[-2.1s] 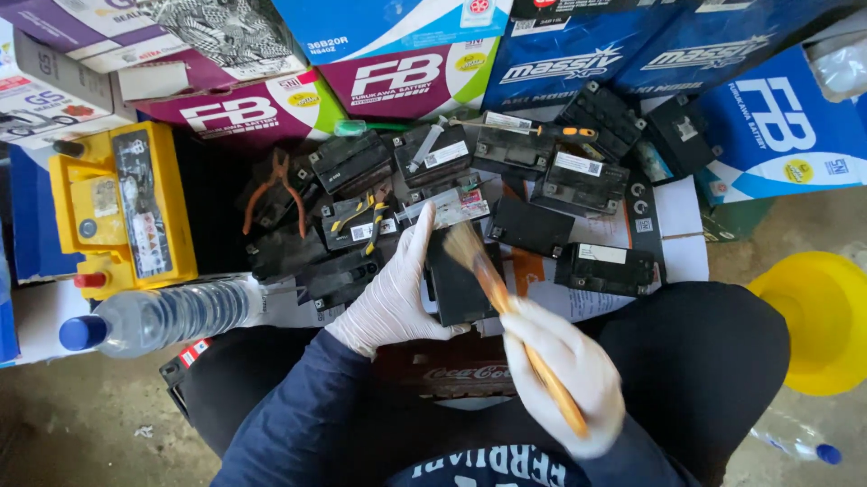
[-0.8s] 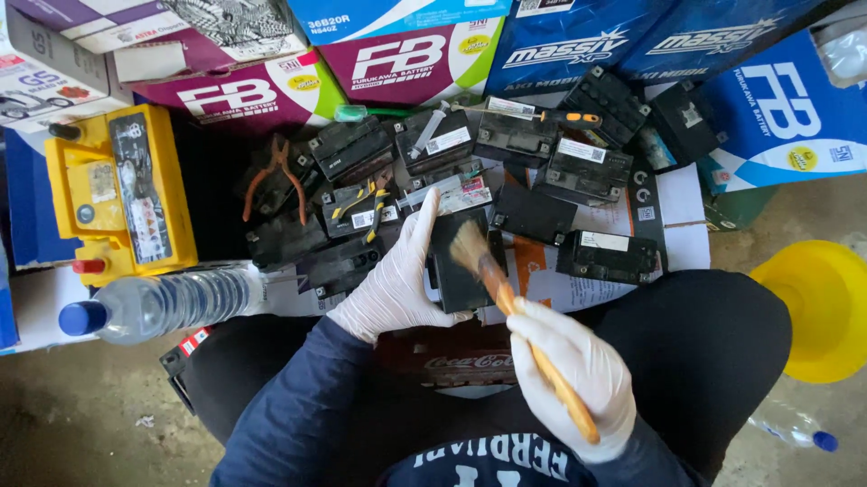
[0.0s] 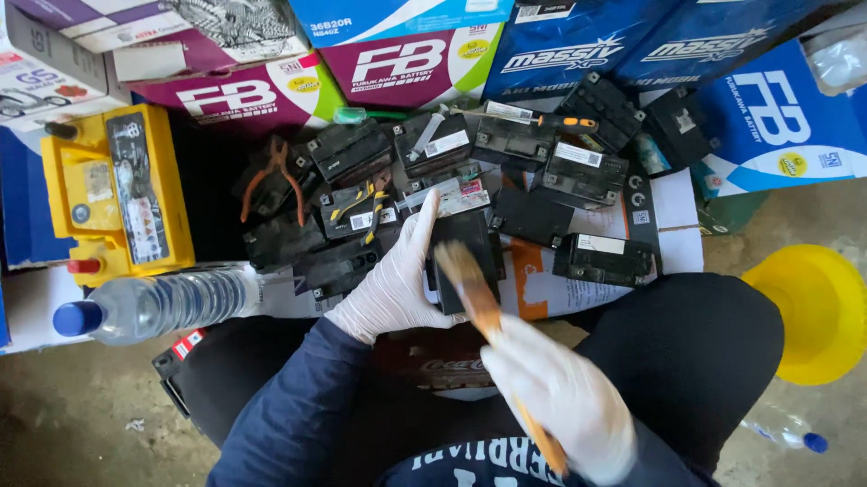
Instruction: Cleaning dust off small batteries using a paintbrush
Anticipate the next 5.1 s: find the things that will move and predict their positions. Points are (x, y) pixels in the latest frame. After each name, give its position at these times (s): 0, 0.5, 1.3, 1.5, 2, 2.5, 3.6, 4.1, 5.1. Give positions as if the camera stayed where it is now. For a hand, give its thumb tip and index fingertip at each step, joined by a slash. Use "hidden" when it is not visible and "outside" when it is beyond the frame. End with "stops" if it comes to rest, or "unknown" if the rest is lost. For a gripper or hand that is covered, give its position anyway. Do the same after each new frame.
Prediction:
wooden-handled paintbrush: (503, 357) (508, 308) (510, 331) (525, 383) (524, 371) (512, 297) (523, 371) (508, 340) (498, 314)
right hand: (525, 384)/(501, 337) (527, 333)/(488, 312) (523, 363)/(494, 343) (543, 431)/(516, 408) (543, 405)/(509, 389) (528, 324)/(498, 311) (545, 410)/(505, 389) (533, 373)/(495, 349) (521, 339)/(484, 323)

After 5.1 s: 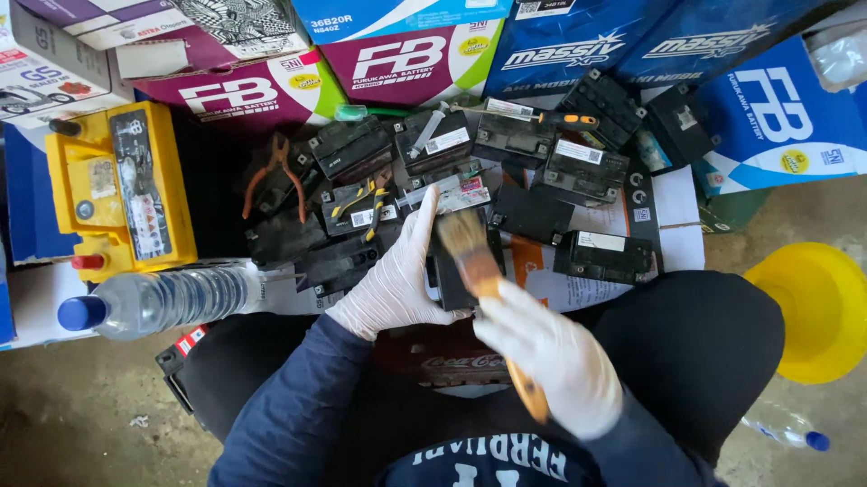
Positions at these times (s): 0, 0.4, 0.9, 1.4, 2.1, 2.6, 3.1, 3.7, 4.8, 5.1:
wooden-handled paintbrush: (497, 313) (546, 363) (560, 310) (569, 325) (544, 269) (576, 338) (540, 349) (536, 309) (531, 278) (583, 228)
right hand: (520, 337)/(483, 321) (535, 402)/(519, 364) (565, 299)/(545, 298) (574, 315)/(559, 316) (550, 285)/(547, 262) (580, 333)/(567, 323) (533, 353)/(525, 345) (531, 314)/(528, 303) (522, 283)/(524, 274) (590, 196)/(585, 193)

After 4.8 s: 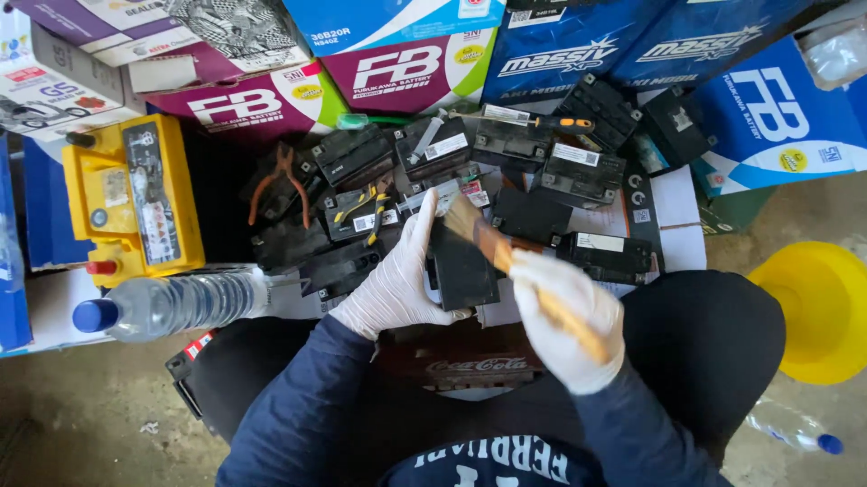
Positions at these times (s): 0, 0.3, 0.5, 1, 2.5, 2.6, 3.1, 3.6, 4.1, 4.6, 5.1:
wooden-handled paintbrush: (526, 277) (575, 227) (519, 228) (545, 219) (527, 239) (539, 233) (558, 227) (538, 241) (550, 192) (577, 203) (582, 197)
right hand: (517, 282)/(519, 273) (581, 196)/(576, 193) (506, 210)/(506, 214) (538, 207)/(534, 207) (521, 223)/(513, 232) (533, 218)/(523, 230) (556, 215)/(545, 219) (533, 242)/(521, 239) (553, 180)/(551, 179) (571, 194)/(562, 192) (582, 186)/(578, 183)

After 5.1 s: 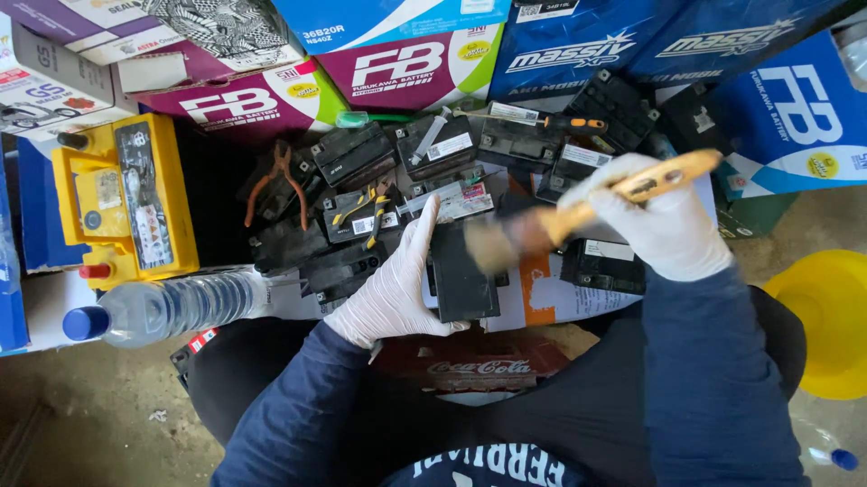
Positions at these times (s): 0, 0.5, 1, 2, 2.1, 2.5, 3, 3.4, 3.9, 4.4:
wooden-handled paintbrush: (588, 208) (612, 171) (604, 177) (560, 200) (577, 186) (554, 266) (546, 268) (523, 295) (674, 170) (632, 176)
small black battery with orange print: (466, 271) (466, 270) (429, 255) (423, 251) (422, 250) (410, 238) (409, 238) (411, 231) (417, 238) (466, 260)
left hand: (468, 331)/(430, 197) (473, 346)/(435, 203) (400, 292)/(382, 176) (382, 244)/(399, 191) (371, 211)/(394, 197) (381, 226)/(382, 181) (397, 226)/(368, 186) (397, 222)/(371, 184) (423, 251)/(371, 179) (478, 292)/(481, 255)
right hand: (589, 197)/(584, 193) (616, 147)/(621, 143) (621, 152)/(626, 154) (563, 173)/(566, 169) (586, 165)/(590, 160) (568, 261)/(567, 259) (537, 259)/(529, 252) (506, 297)/(499, 287) (707, 149)/(704, 147) (678, 148)/(669, 147)

